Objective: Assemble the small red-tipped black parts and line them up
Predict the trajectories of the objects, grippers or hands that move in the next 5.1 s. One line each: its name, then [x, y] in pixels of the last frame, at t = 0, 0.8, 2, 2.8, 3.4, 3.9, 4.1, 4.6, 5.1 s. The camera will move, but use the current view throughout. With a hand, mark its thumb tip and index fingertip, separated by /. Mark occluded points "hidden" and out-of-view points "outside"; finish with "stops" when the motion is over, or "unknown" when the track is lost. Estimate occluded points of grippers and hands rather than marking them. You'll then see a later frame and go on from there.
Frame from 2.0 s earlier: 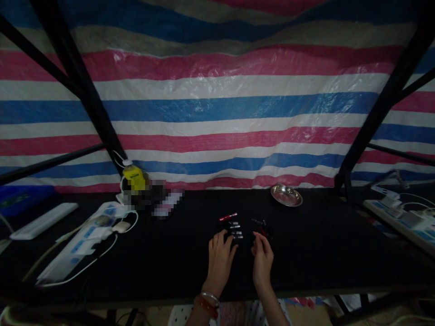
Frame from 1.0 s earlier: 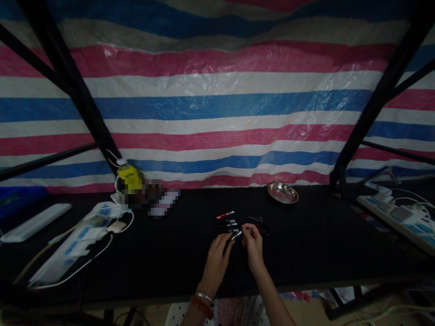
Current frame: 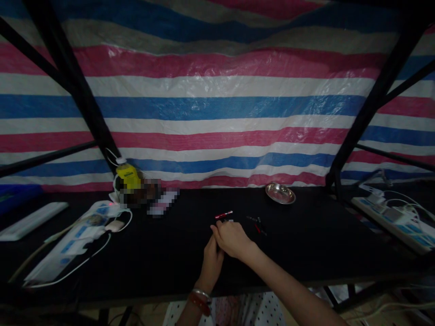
black pen: [229, 234] [224, 233] [224, 222] [230, 224] stops
small red-tipped black parts: [257, 224] [257, 224] [257, 224] [258, 223] [250, 217] [251, 213] [250, 210] [248, 210] [243, 210]
left hand: [222, 242]/[222, 228] [213, 231]/[216, 238] [215, 219]/[216, 221] [218, 217]/[216, 222] [221, 218]/[219, 221] [246, 219]/[249, 218] [249, 219]/[253, 218] [245, 215]/[250, 214] [240, 212]/[240, 213]
right hand: [212, 227]/[216, 232] [231, 235]/[231, 230] [235, 225]/[230, 221] [261, 226]/[259, 220] [251, 215]/[247, 212] [250, 212]/[248, 210] [249, 211]/[248, 210] [250, 212]/[249, 211] [247, 214]/[245, 211]

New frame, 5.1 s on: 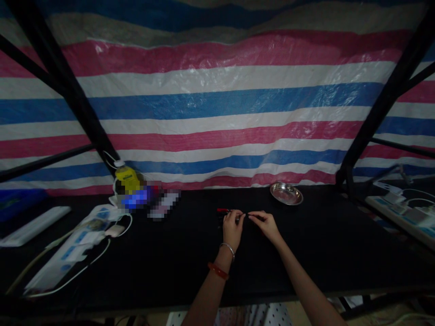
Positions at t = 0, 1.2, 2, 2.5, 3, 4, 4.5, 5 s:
black pen: [230, 216] [230, 216] [230, 216] [230, 216] [231, 215] [237, 211] [229, 215] [228, 219]
left hand: [243, 215]/[243, 215] [247, 216]/[246, 218] [242, 217]/[241, 211] [218, 216]/[216, 211] [218, 220]/[220, 211] [231, 210]/[234, 216] [216, 211]/[220, 215] [214, 216]/[214, 220]
right hand: [250, 217]/[249, 213] [253, 215]/[250, 211] [245, 211]/[246, 208] [246, 214]/[246, 211] [242, 213]/[243, 210] [250, 210]/[251, 207] [239, 215]/[239, 212] [240, 221]/[236, 219]

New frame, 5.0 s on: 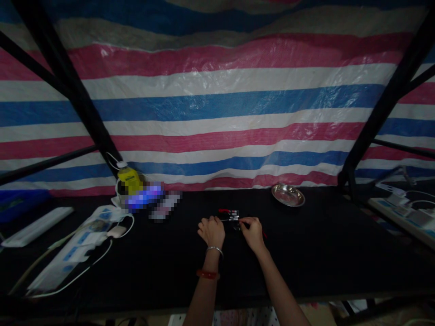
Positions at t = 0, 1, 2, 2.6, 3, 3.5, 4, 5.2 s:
left hand: [215, 218]/[215, 221] [232, 214]/[233, 214] [235, 216]/[237, 220] [243, 222]/[245, 222] [241, 222]/[244, 221] [240, 222]/[243, 222] [238, 220]/[242, 220] [238, 223]/[239, 225]
right hand: [241, 223]/[237, 221] [246, 214]/[245, 213] [250, 220]/[247, 218] [249, 214]/[247, 210] [245, 216]/[243, 212] [247, 216]/[245, 211] [242, 218]/[242, 212] [250, 217]/[251, 212]

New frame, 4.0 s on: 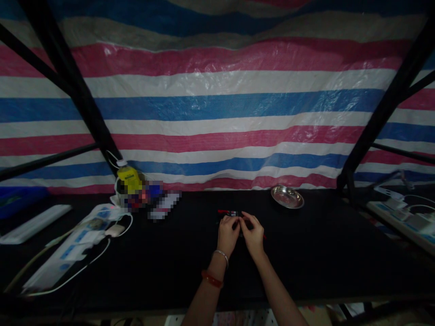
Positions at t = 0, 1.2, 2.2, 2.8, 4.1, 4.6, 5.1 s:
black pen: hidden hidden [235, 214] [238, 214] [235, 216] [230, 217] [229, 221]
left hand: [238, 221]/[242, 221] [238, 224]/[238, 226] [228, 220]/[232, 213] [232, 220]/[236, 213] [223, 213]/[227, 218] [217, 212]/[219, 220] [216, 215]/[216, 220]
right hand: [242, 219]/[242, 213] [250, 218]/[250, 213] [248, 212]/[250, 206] [248, 214]/[249, 207] [247, 214]/[247, 210] [240, 215]/[239, 215] [240, 219]/[239, 221]

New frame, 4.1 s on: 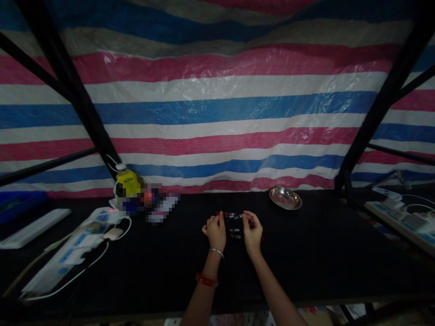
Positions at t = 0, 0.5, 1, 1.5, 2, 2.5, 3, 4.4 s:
left hand: [221, 215]/[226, 220] [215, 214]/[217, 222] [214, 217]/[214, 222] [213, 220]/[212, 224] [232, 217]/[234, 213] [237, 217]/[241, 214] stops
right hand: [245, 215]/[244, 212] [238, 217]/[237, 217] [238, 221]/[237, 222] [240, 218]/[239, 221] [257, 229]/[261, 223] [252, 220]/[249, 217] [247, 218]/[245, 217] [243, 218]/[239, 214]

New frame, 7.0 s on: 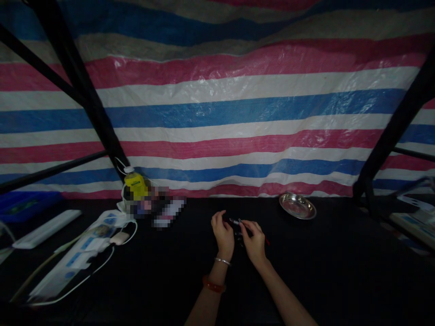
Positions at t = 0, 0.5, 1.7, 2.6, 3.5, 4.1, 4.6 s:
black pen: [233, 221] [236, 219] hidden [244, 222] [234, 228] [234, 230] [239, 231]
left hand: [223, 224]/[226, 211] [226, 220]/[230, 212] [249, 226]/[252, 220] [235, 215]/[240, 218] [221, 218]/[221, 218] [221, 221]/[222, 220] [231, 220]/[233, 217]
right hand: [242, 225]/[240, 222] [246, 224]/[243, 221] [254, 221]/[256, 213] [255, 221]/[255, 214] [242, 226]/[242, 225] [243, 230]/[241, 229] [259, 228]/[263, 220]

